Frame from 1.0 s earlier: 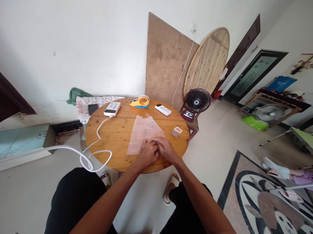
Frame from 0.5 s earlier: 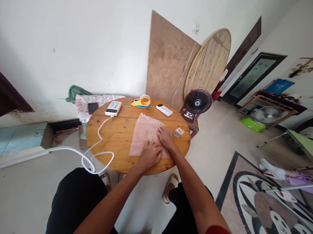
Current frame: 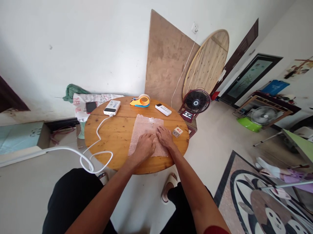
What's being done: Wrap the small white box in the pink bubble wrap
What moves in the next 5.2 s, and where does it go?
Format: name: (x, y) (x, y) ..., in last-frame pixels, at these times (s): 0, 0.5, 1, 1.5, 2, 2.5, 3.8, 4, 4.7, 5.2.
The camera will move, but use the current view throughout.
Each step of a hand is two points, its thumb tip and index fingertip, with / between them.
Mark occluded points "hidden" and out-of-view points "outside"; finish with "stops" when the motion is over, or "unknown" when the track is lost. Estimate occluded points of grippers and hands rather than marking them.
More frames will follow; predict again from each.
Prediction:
left hand: (153, 143)/(156, 139) (155, 138)/(154, 132) (155, 138)/(154, 131) (154, 135)/(152, 128) (154, 129)/(150, 123) (154, 130)/(148, 123) (152, 128)/(145, 122) (152, 128)/(144, 122) (151, 128)/(143, 123) (153, 129)/(150, 123)
right hand: (157, 132)/(156, 129) (157, 131)/(157, 128) (156, 124)/(156, 124) (157, 124)/(157, 124) (158, 124)/(157, 124) stops

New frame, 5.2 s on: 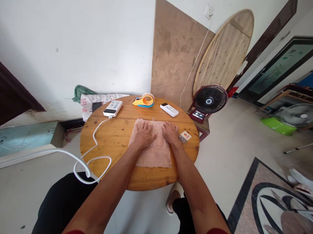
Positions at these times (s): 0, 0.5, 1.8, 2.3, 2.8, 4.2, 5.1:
small white box: (185, 136) (185, 136) (185, 136) (185, 136) (185, 136) (182, 138) (139, 153)
left hand: (156, 133)/(152, 125) (158, 135)/(151, 126) (157, 134)/(151, 126) (158, 134)/(151, 126) (153, 130)/(148, 122) (156, 148)/(149, 135) unknown
right hand: (164, 127)/(163, 125) (165, 127)/(164, 123) (158, 129)/(156, 125) (158, 129)/(158, 124) (159, 128)/(160, 123) (180, 137)/(185, 132) (137, 160)/(133, 148)

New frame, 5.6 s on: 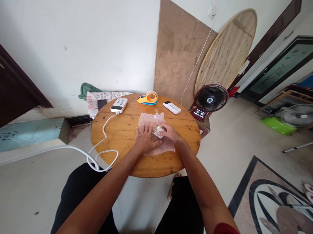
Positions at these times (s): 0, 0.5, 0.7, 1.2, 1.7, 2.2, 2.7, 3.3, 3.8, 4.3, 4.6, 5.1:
pink bubble wrap sheet: (155, 134) (154, 136) (154, 136) (154, 136) (154, 136) (154, 136) (154, 136) (154, 136) (156, 138) (156, 132) (158, 129) (157, 128)
left hand: (161, 142)/(152, 125) (145, 132)/(147, 120) (144, 134)/(147, 124) (145, 134)/(148, 125) (145, 134)/(148, 125) (145, 134)/(148, 125) (146, 134)/(148, 126) (145, 135)/(150, 130) (150, 156)/(151, 155) (151, 144)/(152, 146) (154, 128)/(153, 129) (153, 126)/(155, 122)
right hand: (158, 134)/(156, 126) (157, 140)/(157, 127) (158, 138)/(157, 129) (157, 138)/(157, 130) (157, 138)/(156, 128) (158, 135)/(158, 126) (158, 136)/(157, 128) (158, 136)/(157, 129) (159, 136)/(157, 129) (162, 130)/(158, 127) (170, 125)/(162, 124) (164, 128)/(163, 129)

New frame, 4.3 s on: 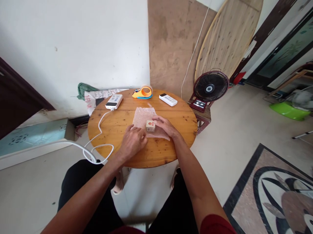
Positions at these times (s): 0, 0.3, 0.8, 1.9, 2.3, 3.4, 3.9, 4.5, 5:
pink bubble wrap sheet: (149, 125) (151, 121) (151, 121) (149, 120) (146, 118) (146, 120) (146, 120) (151, 118) (154, 119)
left hand: (144, 136)/(145, 138) (146, 121)/(146, 122) (146, 119)/(148, 115) (148, 122)/(152, 122) (149, 122)/(150, 124) (135, 128)/(127, 122) (140, 124)/(138, 125) (149, 124)/(149, 124) (148, 123)/(149, 126)
right hand: (154, 122)/(152, 119) (161, 117)/(155, 116) (157, 120)/(157, 122) (160, 122)/(158, 120) (153, 121)/(147, 120) (152, 122)/(146, 122) (150, 123)/(144, 123) (150, 123)/(147, 115) (150, 123)/(148, 115)

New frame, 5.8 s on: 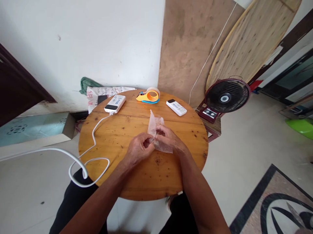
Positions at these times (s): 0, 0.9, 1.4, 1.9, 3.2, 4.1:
pink bubble wrap sheet: (158, 133) (160, 134) (158, 134) (157, 134) (154, 131) (151, 128)
right hand: (155, 137)/(154, 133) (160, 130)/(159, 133) (166, 140)/(168, 143) (166, 141)/(169, 144) (160, 138)/(162, 126) (156, 140)/(152, 124)

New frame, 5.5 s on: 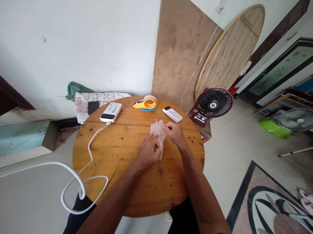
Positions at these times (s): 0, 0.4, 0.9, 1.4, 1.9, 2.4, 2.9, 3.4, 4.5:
pink bubble wrap sheet: (158, 137) (157, 139) (156, 139) (157, 138) (157, 138) (156, 138) (157, 138) (157, 139) (155, 152)
left hand: (156, 151)/(159, 149) (157, 150)/(159, 149) (157, 151)/(163, 145) (156, 150)/(163, 144) (157, 150)/(162, 145) (156, 151)/(160, 146) (156, 150)/(160, 145) (155, 149)/(155, 139) (155, 150)/(154, 146)
right hand: (163, 127)/(167, 132) (159, 127)/(161, 131) (157, 129)/(157, 134) (161, 128)/(162, 131) (158, 130)/(159, 131) (157, 129)/(159, 132) (159, 129)/(159, 130) (159, 132)/(160, 132) (158, 153)/(155, 150)

